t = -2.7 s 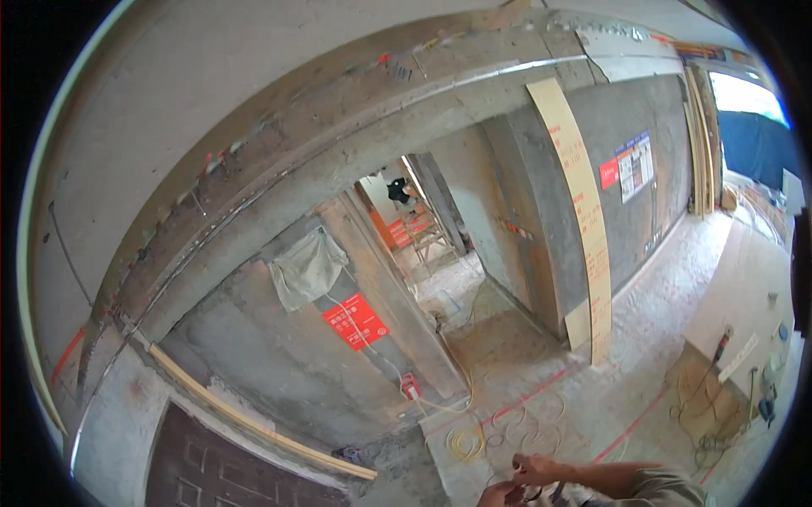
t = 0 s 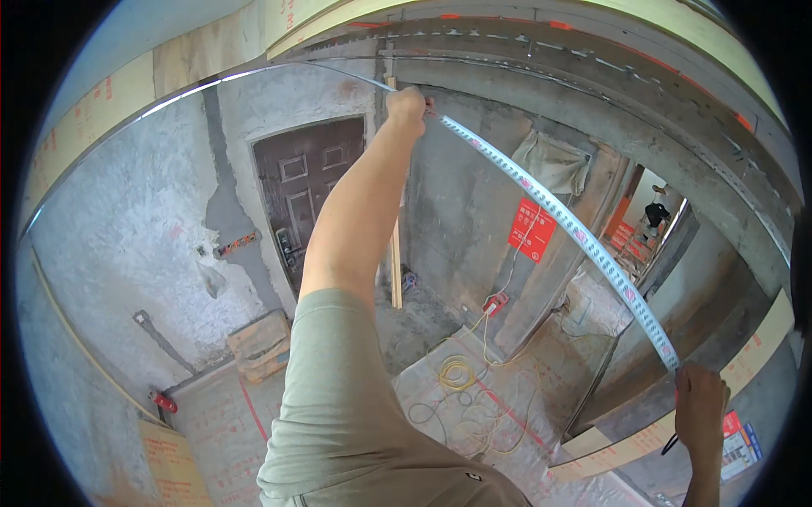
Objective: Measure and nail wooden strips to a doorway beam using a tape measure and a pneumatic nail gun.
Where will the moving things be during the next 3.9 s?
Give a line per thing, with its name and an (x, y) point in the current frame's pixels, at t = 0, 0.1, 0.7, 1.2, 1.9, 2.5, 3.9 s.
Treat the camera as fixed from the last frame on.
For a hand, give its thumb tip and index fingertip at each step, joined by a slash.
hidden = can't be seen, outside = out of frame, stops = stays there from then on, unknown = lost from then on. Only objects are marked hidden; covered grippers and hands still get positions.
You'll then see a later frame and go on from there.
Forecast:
tape measure: (548, 203) (556, 205) (666, 162) (770, 203) (760, 187) (754, 181) (718, 143)
left hand: (411, 91)/(417, 91) (421, 90)/(423, 94) (502, 66)/(513, 72) (498, 34)/(510, 39) (507, 39)/(517, 43) (522, 44)/(527, 47) (634, 74)/(632, 79)
right hand: (683, 378)/(685, 388) (684, 365)/(687, 374) (756, 272)/(758, 279) unknown

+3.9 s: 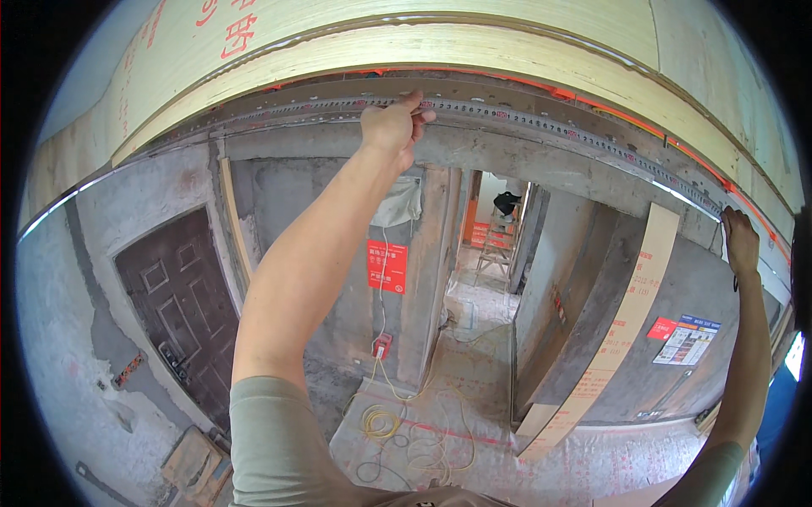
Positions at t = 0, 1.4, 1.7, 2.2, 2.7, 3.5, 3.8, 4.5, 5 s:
tape measure: (520, 119) (544, 127) (571, 137) (584, 141) (601, 148) (591, 143) (605, 148) (582, 143) (580, 142)
left hand: (419, 92)/(418, 98) (445, 105)/(444, 104) (441, 102)/(438, 101) (430, 100)/(426, 100) (418, 98)/(415, 98) unknown

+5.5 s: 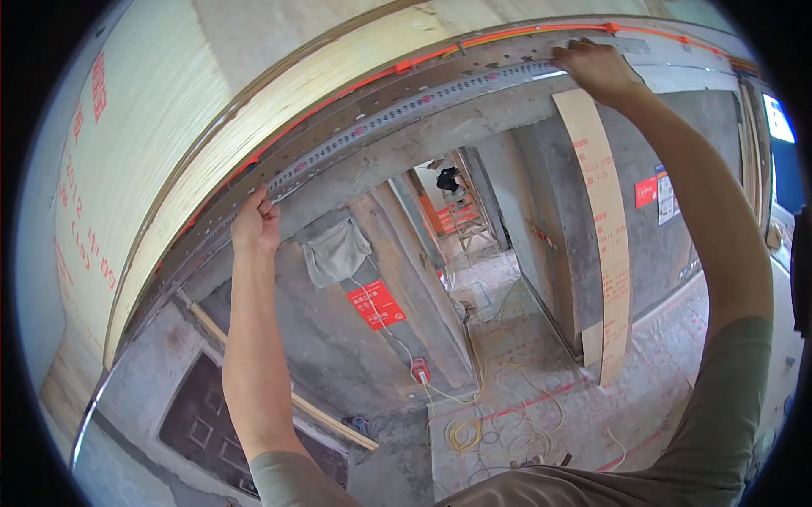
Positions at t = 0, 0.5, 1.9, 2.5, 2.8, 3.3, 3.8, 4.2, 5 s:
tape measure: (393, 112) (363, 129) (361, 128) (363, 128) (355, 134) (349, 139) (347, 139) (359, 134) (355, 135)
right hand: (570, 66)/(560, 56) (484, 82)/(482, 75) (468, 86)/(476, 71) (465, 80)/(478, 65) (457, 79)/(473, 59) (468, 78)/(490, 69) (463, 76)/(486, 70) (466, 76)/(489, 67) (477, 77)/(492, 67)

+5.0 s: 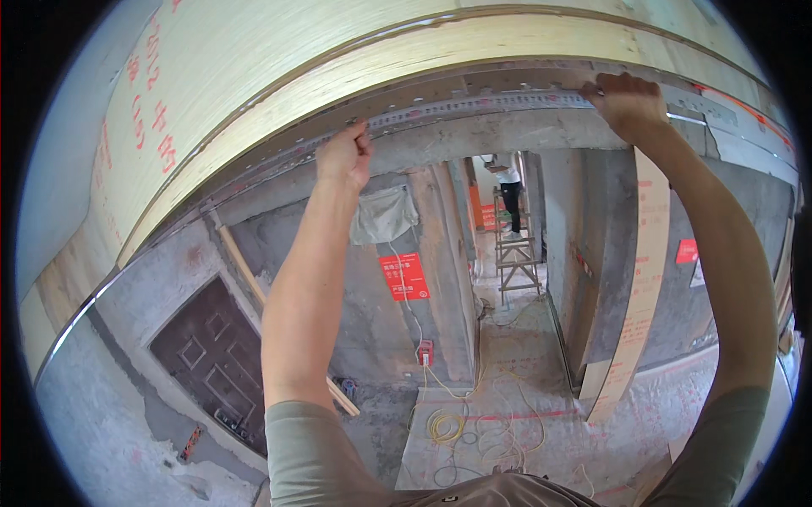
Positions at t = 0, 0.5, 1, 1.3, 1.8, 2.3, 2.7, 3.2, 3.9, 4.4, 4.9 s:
left hand: (361, 125)/(357, 122) (351, 125)/(350, 123) (348, 125)/(347, 124) stops
right hand: (590, 92)/(602, 87) (578, 96)/(589, 87) (574, 90)/(590, 78) (571, 86)/(586, 66) (568, 92)/(581, 79) (568, 88)/(582, 79) (572, 86)/(581, 74) (572, 94)/(583, 81) (571, 92)/(584, 84) (571, 93)/(587, 84) (566, 94)/(582, 91)

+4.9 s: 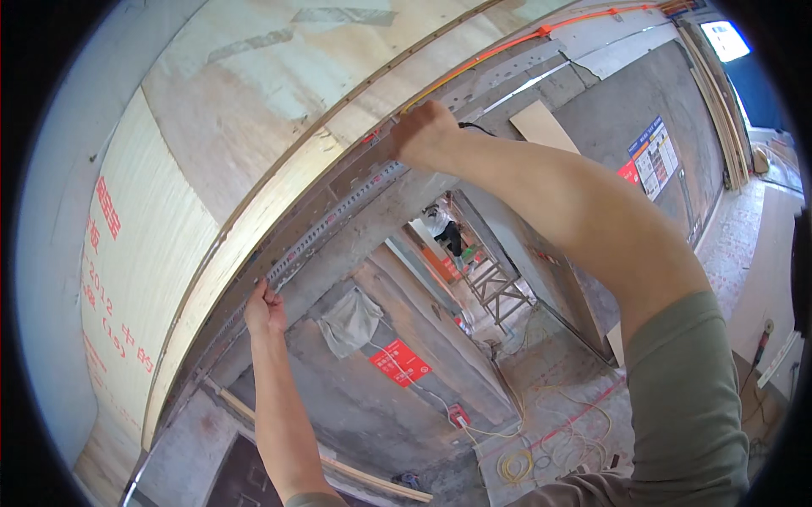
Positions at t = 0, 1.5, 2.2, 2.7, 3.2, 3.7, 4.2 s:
tape measure: (332, 215) (357, 395) (307, 352) (391, 366) (322, 396) (334, 377) (360, 353)
left hand: (261, 278)/(261, 276) (281, 417)/(284, 411) (283, 390)/(286, 387) outside outside outside unknown
right hand: (397, 155)/(412, 141) (480, 342)/(481, 340) (437, 273)/(444, 265) (466, 339)/(477, 332) (431, 372)/(440, 363) (404, 372)/(415, 358) (419, 346)/(426, 332)

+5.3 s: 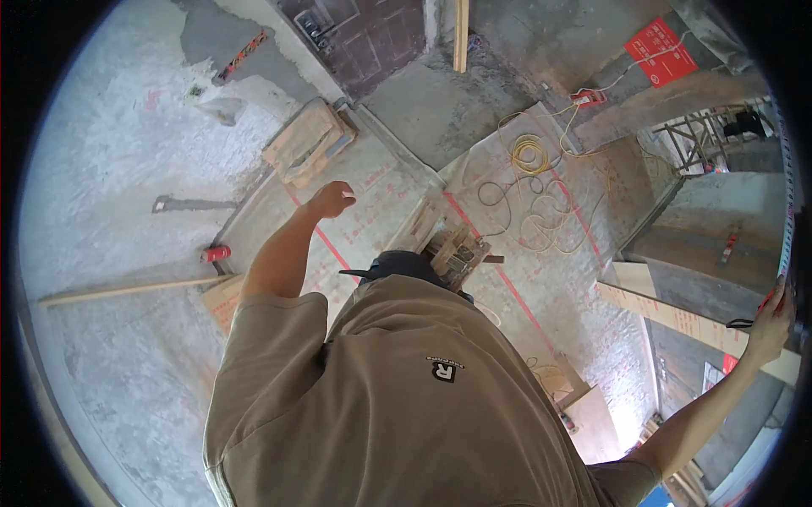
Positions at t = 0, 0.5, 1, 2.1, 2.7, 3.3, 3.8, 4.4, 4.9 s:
left hand: (353, 201)/(349, 196) (318, 260)/(316, 259) (271, 158)/(271, 157) (267, 197)/(270, 202) (287, 175)/(294, 165) (286, 158)/(291, 165) (298, 175)/(299, 172) (294, 163)/(296, 171) (297, 165)/(300, 167)

